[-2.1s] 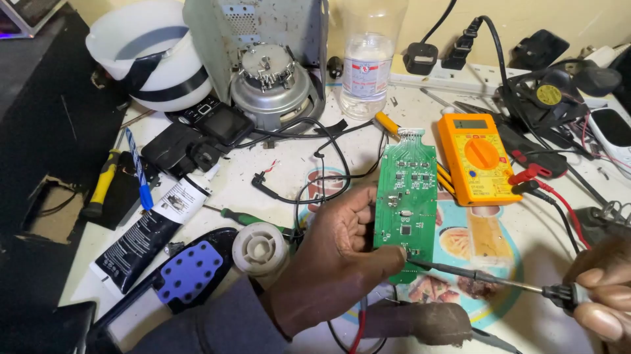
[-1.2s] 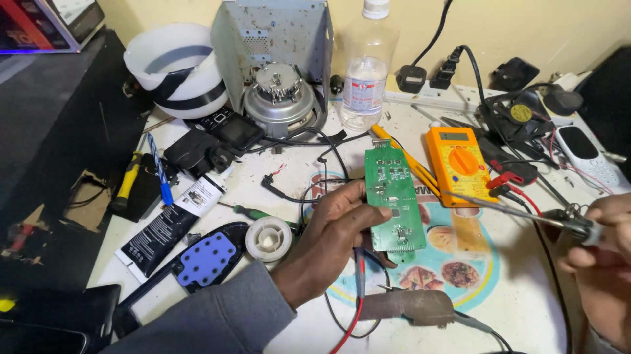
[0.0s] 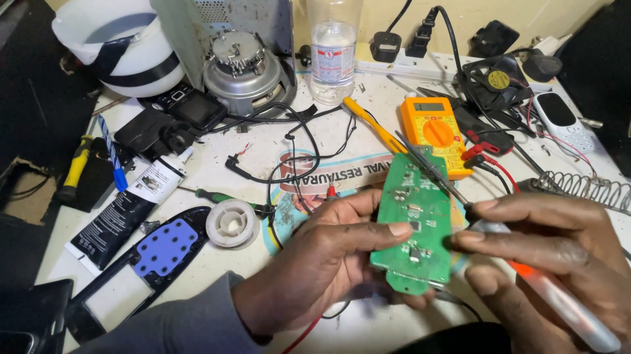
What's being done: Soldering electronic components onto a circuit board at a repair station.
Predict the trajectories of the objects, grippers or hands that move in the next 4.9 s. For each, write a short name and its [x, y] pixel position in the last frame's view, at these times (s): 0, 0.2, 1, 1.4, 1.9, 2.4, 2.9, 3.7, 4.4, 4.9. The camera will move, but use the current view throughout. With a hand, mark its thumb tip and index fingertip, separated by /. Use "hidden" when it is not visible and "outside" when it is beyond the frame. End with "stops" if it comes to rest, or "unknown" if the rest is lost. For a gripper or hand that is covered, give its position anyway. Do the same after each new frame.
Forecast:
green circuit board: [414, 218] [386, 202] [368, 189] [366, 189] [363, 187] [361, 187] [371, 187] [380, 228] stops
soldering iron: [477, 216] [500, 197] [516, 256] [516, 252] [525, 249] [516, 250] [585, 213] [553, 199] [546, 256] [560, 235]
brown sandpaper strip: [376, 285] [376, 285] [376, 285] [376, 285] [376, 285] [376, 285] [376, 285] [401, 296] [423, 266] [409, 269]
left hand: [409, 235]/[438, 208] [393, 219]/[410, 203] [356, 187]/[388, 182] [353, 187]/[384, 177] [351, 185]/[381, 188] [350, 183]/[382, 178] [359, 197]/[384, 173] [391, 324]/[396, 289] [411, 279]/[391, 285] [401, 272]/[408, 251]
right hand: [480, 266]/[478, 234] [517, 228]/[519, 196] [544, 264]/[581, 262] [539, 251]/[544, 229] [549, 252]/[553, 227] [538, 249]/[542, 229] [625, 220]/[622, 208] [607, 184]/[610, 201] [565, 255]/[571, 244] [599, 223]/[602, 225]

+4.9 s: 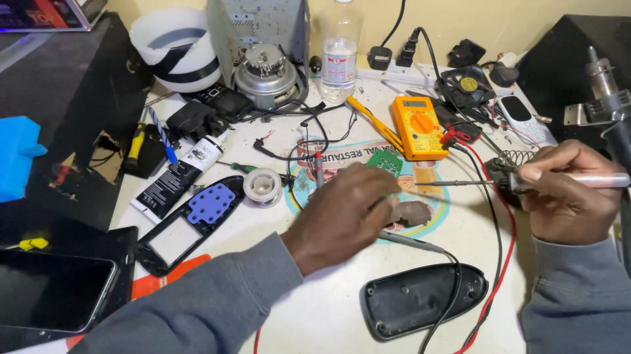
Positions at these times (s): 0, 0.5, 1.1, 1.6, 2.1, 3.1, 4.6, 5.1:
soldering iron: [506, 182] [493, 174] [510, 163] [445, 129] [434, 138] [452, 185] [453, 191] [454, 192]
white solder wire spool: [262, 186] [262, 186] [274, 159] [387, 179] [350, 178] [340, 194] stops
left hand: [393, 200]/[399, 193] [311, 145]/[307, 134] [288, 163]/[300, 153] [410, 163]/[400, 171] [376, 179]/[373, 179] [359, 182]/[361, 190] stops
right hand: [528, 168]/[533, 172] [510, 161]/[519, 170] [540, 147]/[548, 160] [421, 187]/[445, 138] [416, 178]/[421, 151] [480, 174]/[470, 175] [483, 184]/[473, 181] [484, 184]/[473, 181]

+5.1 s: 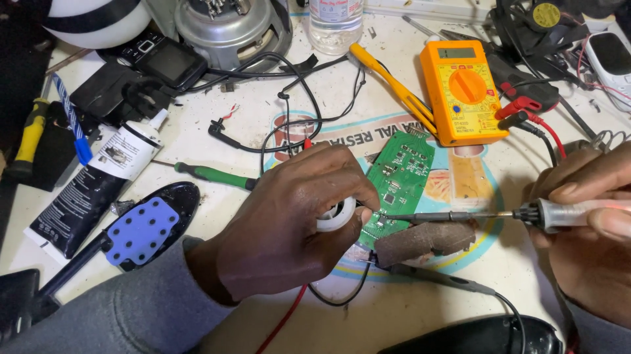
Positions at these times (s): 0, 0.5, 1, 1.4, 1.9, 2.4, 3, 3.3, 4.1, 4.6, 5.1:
green circuit board: [398, 187] [398, 187] [398, 187] [398, 187] [398, 187] [398, 184] [405, 182] [416, 190] stops
soldering iron: [528, 214] [524, 208] [521, 210] [528, 205] [524, 210] [559, 197] [552, 210] [554, 215] [545, 217] [551, 215] [545, 212]
white solder wire spool: [335, 211] [334, 210] [335, 210] [319, 190] [325, 193] hidden hidden hidden hidden hidden hidden
left hand: [367, 204]/[368, 217] [363, 203]/[365, 214] [365, 201]/[368, 211] [337, 176]/[355, 171] [342, 172]/[351, 168] [396, 210]/[370, 170] [395, 260]/[357, 200] [412, 246]/[360, 199] [412, 244]/[360, 198] [409, 241]/[361, 197] [403, 244]/[362, 197]
right hand: [601, 214]/[567, 196] [596, 207]/[563, 194] [592, 209]/[558, 195] [602, 206]/[567, 193] [597, 211]/[563, 194] [622, 193]/[590, 185] [608, 197]/[580, 196] [611, 197]/[584, 203] [605, 204]/[578, 202] [612, 199]/[583, 201] [605, 198]/[578, 199]

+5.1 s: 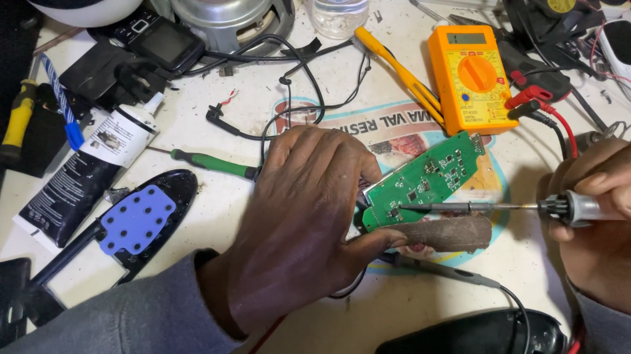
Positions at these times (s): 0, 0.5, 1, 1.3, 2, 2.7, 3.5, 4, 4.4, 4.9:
green circuit board: [422, 182] [422, 182] [423, 179] [418, 193] [430, 200] [442, 193] [406, 168] [497, 100] [446, 109] [422, 184]
soldering iron: [554, 206] [553, 207] [625, 180] outside outside outside outside outside outside hidden
brown sandpaper strip: [440, 234] [440, 234] [438, 229] [432, 253] [437, 261] [431, 254] [404, 225] [419, 131] hidden hidden
left hand: [412, 238]/[367, 188] [419, 234]/[367, 190] [413, 233]/[367, 184] [400, 245]/[367, 188] [371, 207]/[368, 193] [371, 190]/[356, 188] [348, 156]/[341, 155] [370, 161]/[382, 135] [354, 111]/[337, 32] [384, 123]/[393, 70]
right hand: [620, 192]/[590, 193] [617, 192]/[592, 195] [595, 205]/[626, 205] outside outside outside [452, 205]/[416, 128] [498, 150]/[555, 37] [449, 193]/[505, 71] [461, 177]/[447, 133]

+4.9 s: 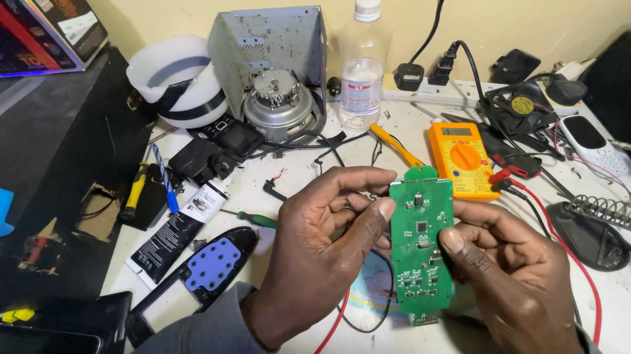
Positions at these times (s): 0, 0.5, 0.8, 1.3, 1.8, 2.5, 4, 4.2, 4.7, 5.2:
green circuit board: [421, 243] [423, 266] [438, 271] [446, 280] [445, 284] [453, 288] [415, 254] [409, 255] [399, 263] [399, 280]
left hand: [392, 208]/[396, 179] [398, 210]/[412, 173] [409, 210]/[424, 184] [415, 215]/[439, 190] [415, 215]/[440, 194] [431, 226]/[449, 191] [429, 262]/[431, 215] [417, 262]/[421, 214] [404, 263]/[412, 208] [401, 252]/[420, 216]
right hand: [449, 239]/[439, 207] [456, 264]/[441, 217] [483, 277]/[438, 212] [500, 299]/[455, 219] [492, 275]/[462, 227] [480, 302]/[458, 230] [438, 254]/[436, 222] [446, 228]/[441, 215] outside outside

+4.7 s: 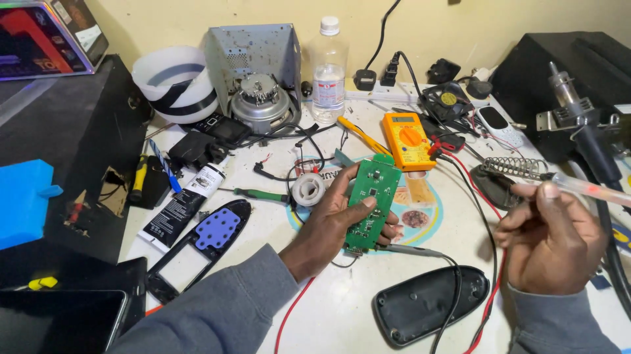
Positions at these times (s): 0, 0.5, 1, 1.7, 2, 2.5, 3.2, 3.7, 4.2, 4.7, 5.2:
green circuit board: [372, 204] [372, 212] [382, 205] [390, 200] [390, 199] [390, 199] [392, 200] [390, 200] [389, 201] [393, 211] [395, 229]
soldering iron: [547, 177] [551, 176] [590, 197] [479, 216] [474, 217] [477, 216] [474, 215] [471, 217] [477, 220] [528, 208] [521, 206]
left hand: [375, 199]/[378, 167] [372, 183]/[384, 170] [379, 178]/[387, 166] [386, 177]/[391, 162] [388, 179]/[392, 160] [387, 179]/[392, 159] [388, 179]/[395, 160] [385, 177]/[394, 162] [383, 174]/[389, 159] [400, 190]/[394, 195] [383, 195]/[385, 188]
right hand: [547, 182]/[520, 187] [605, 180]/[593, 170] [625, 209]/[611, 224] [503, 236]/[509, 215] [501, 236]/[506, 214] [506, 230]/[508, 212] [505, 229]/[505, 209] [500, 231]/[502, 212] [512, 233]/[505, 214] [571, 211]/[557, 208] [562, 203]/[554, 206]

